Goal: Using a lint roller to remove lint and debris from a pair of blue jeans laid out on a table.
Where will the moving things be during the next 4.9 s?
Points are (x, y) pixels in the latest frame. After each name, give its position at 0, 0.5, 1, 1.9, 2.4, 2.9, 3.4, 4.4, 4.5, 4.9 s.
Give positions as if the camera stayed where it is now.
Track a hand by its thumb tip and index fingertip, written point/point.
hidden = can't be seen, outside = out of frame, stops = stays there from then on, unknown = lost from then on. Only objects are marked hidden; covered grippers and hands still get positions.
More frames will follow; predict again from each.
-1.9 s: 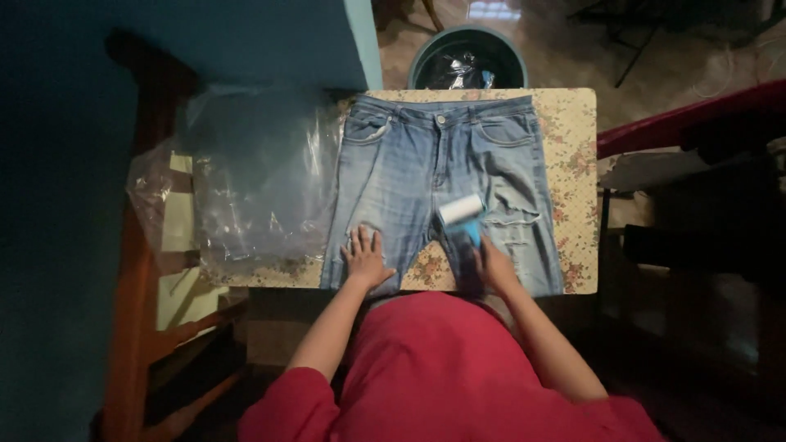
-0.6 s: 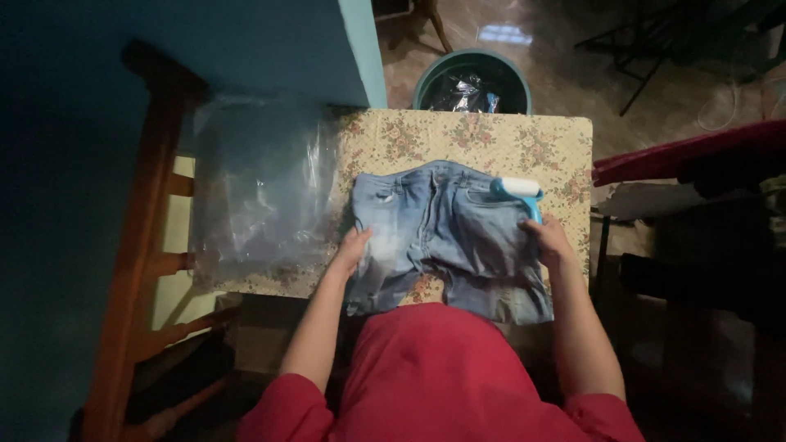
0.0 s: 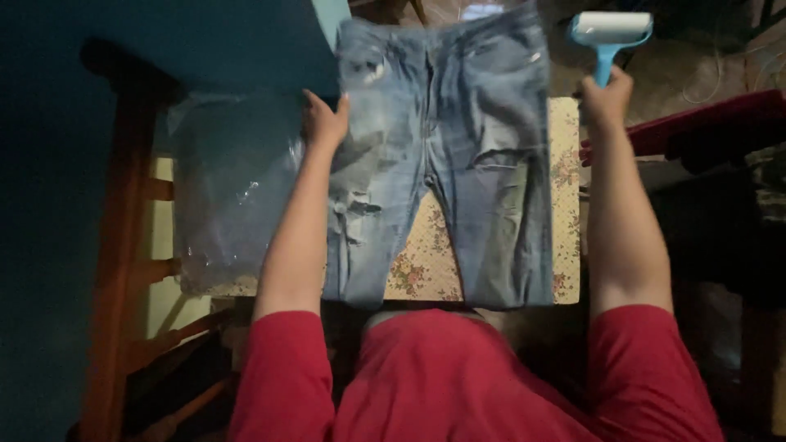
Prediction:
blue-handled lint roller: (609, 42) (535, 213) (575, 241) (490, 128) (515, 144) (497, 250) (465, 148) (531, 123) (533, 147) (538, 174)
ripped blue jeans: (436, 166) (427, 180) (440, 185) (444, 175) (442, 170) (443, 180) stops
left hand: (346, 95)/(302, 91) (356, 222)/(336, 204) (372, 236)/(354, 210) (396, 144)/(384, 115) (405, 192)/(395, 172) (435, 262)/(436, 253) (455, 286)/(463, 263) (457, 278)/(459, 266) stops
right hand: (585, 81)/(587, 78) (524, 243)/(536, 229) (557, 267)/(566, 264) (494, 158)/(503, 129) (512, 176)/(521, 159) (498, 279)/(508, 263) (471, 168)/(476, 156) (536, 144)/(541, 138) (534, 175)/(541, 170) (544, 203)/(548, 192)

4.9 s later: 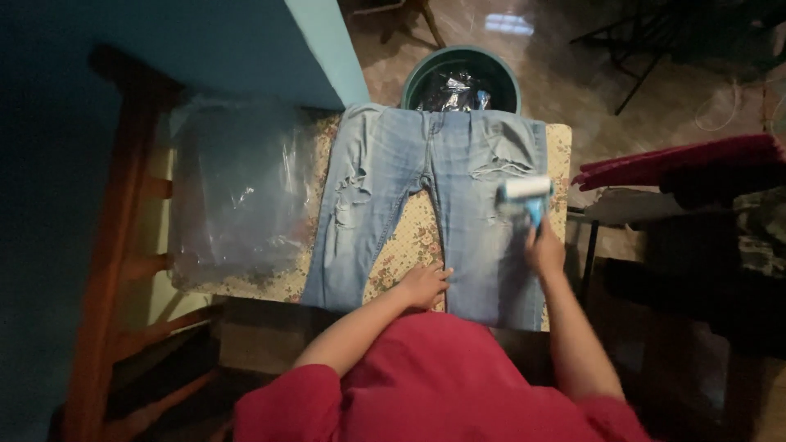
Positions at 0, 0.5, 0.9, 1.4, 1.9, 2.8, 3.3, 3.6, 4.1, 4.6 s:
blue-handled lint roller: (529, 199) (502, 170) (477, 180) (381, 228) (414, 134) (373, 140) (369, 126) (411, 172) (475, 228) (477, 201)
left hand: (443, 299)/(446, 288) (386, 265)/(388, 252) (376, 275)/(372, 254) (354, 284)/(349, 251) (365, 284)/(352, 250) (363, 287)/(352, 252) (364, 285)/(351, 250) (361, 287)/(349, 251) (369, 260)/(362, 231) (375, 234)/(367, 214)
right hand: (532, 229)/(539, 218) (497, 206)/(506, 195) (474, 211)/(482, 202) (374, 259)/(387, 247) (391, 156)/(410, 147) (363, 166)/(375, 159) (364, 150)/(373, 143) (410, 202)/(424, 189) (465, 259)/(481, 244) (469, 232)/(482, 218)

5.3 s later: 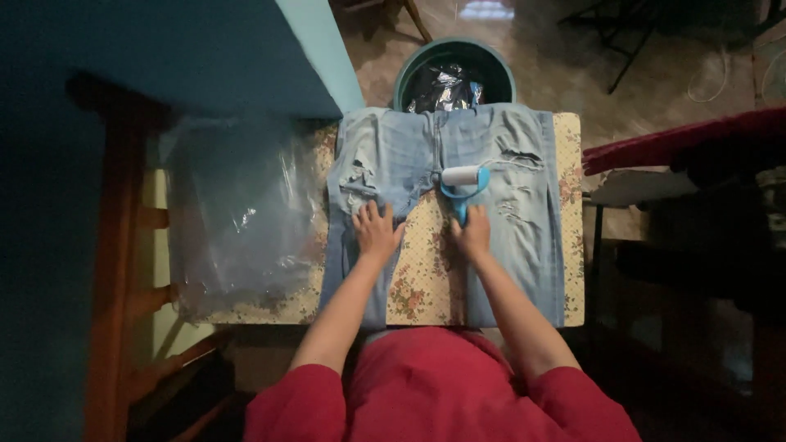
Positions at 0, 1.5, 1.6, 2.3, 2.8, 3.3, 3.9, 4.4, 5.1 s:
blue-handled lint roller: (463, 189) (538, 241) (536, 233) (515, 269) (471, 151) (524, 272) (528, 123) (498, 230) (424, 148)
left hand: (404, 227)/(387, 205) (389, 282)/(378, 261) (414, 275)/(412, 258) (463, 298)/(467, 292) (467, 294)/(462, 290) (464, 311)/(479, 294) (464, 296)/(469, 286) (387, 294)/(370, 262) (392, 312)/(375, 273)
right hand: (453, 222)/(464, 210) (527, 269)/(537, 255) (527, 262)/(537, 248) (515, 291)/(530, 280) (475, 172)/(481, 160) (531, 306)/(537, 292) (524, 142)/(529, 139) (485, 262)/(498, 251) (415, 174)/(426, 167)

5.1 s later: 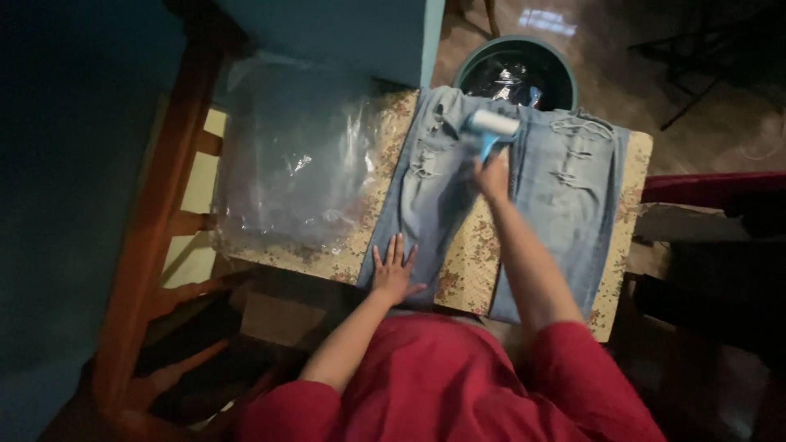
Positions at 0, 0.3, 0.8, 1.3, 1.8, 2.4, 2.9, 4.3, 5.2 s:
blue-handled lint roller: (491, 134) (487, 145) (483, 123) (400, 214) (436, 116) (491, 170) (513, 238) (531, 207) (580, 265)
left hand: (425, 287)/(416, 246) (414, 271)/(403, 239) (418, 289)/(410, 244) (419, 293)/(405, 251) (416, 287)/(407, 245) (416, 289)/(407, 242) (442, 282)/(429, 265) (441, 233)/(438, 224) (473, 282)/(489, 271)
right hand: (476, 158)/(487, 153) (469, 175)/(482, 167) (472, 147)/(477, 142) (401, 252)/(408, 236) (422, 142)/(435, 133) (487, 204)/(496, 194) (506, 268)/(524, 264) (532, 240)/(544, 233) (569, 295)/(591, 281)

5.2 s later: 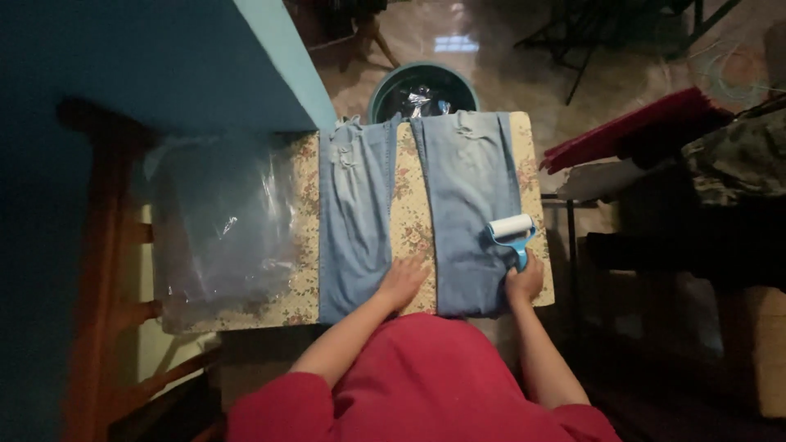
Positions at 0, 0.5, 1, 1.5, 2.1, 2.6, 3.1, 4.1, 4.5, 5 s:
blue-handled lint roller: (513, 236) (523, 222) (459, 227) (461, 179) (503, 142) (483, 200) (467, 150) (369, 150) (346, 208) (337, 210)
left hand: (420, 281)/(430, 266) (429, 275)/(438, 258) (432, 303)/(443, 287) (438, 294)/(445, 280) (436, 298)/(448, 285) (438, 299)/(450, 285) (420, 271)/(424, 257) (376, 304)/(359, 269) stops
right hand: (513, 267)/(527, 247) (520, 253)/(533, 245) (467, 252)/(468, 242) (468, 205)/(472, 196) (506, 164)/(509, 161) (488, 230)/(491, 226) (465, 167)/(475, 162) (352, 169)/(370, 168) (348, 237)/(356, 238) (336, 241)/(344, 235)

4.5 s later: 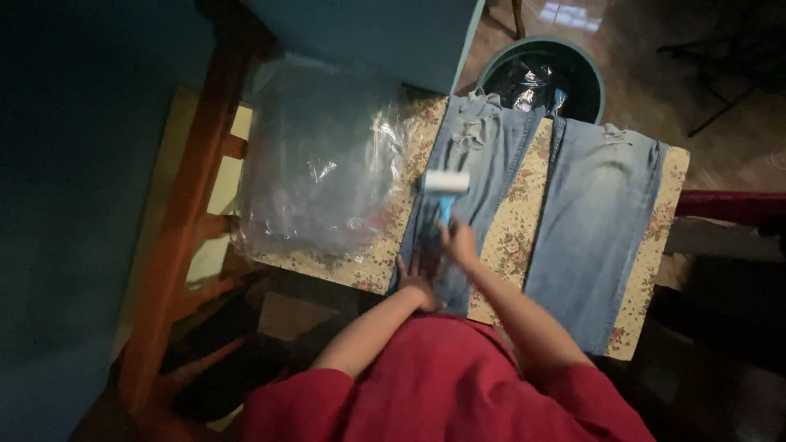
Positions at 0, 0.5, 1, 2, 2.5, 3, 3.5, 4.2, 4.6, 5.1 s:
blue-handled lint roller: (446, 193) (440, 195) (492, 177) (538, 238) (552, 256) (595, 275) (596, 279) (562, 228) (554, 279) (569, 203)
ripped blue jeans: (528, 219) (528, 219) (528, 219) (517, 226) stops
left hand: (447, 306)/(439, 262) (444, 303)/(440, 259) (441, 305)/(439, 259) (448, 263)/(440, 232) (441, 297)/(430, 262) (402, 277)/(392, 257) (453, 284)/(454, 265) (508, 334)/(508, 319) stops
right hand: (438, 224)/(444, 226) (430, 227)/(437, 221) (485, 207)/(491, 199) (537, 267)/(554, 251) (543, 286)/(559, 275) (573, 302)/(598, 303) (575, 308)/(590, 304) (553, 258)/(559, 248) (553, 311)/(559, 303) (563, 231)/(574, 224)

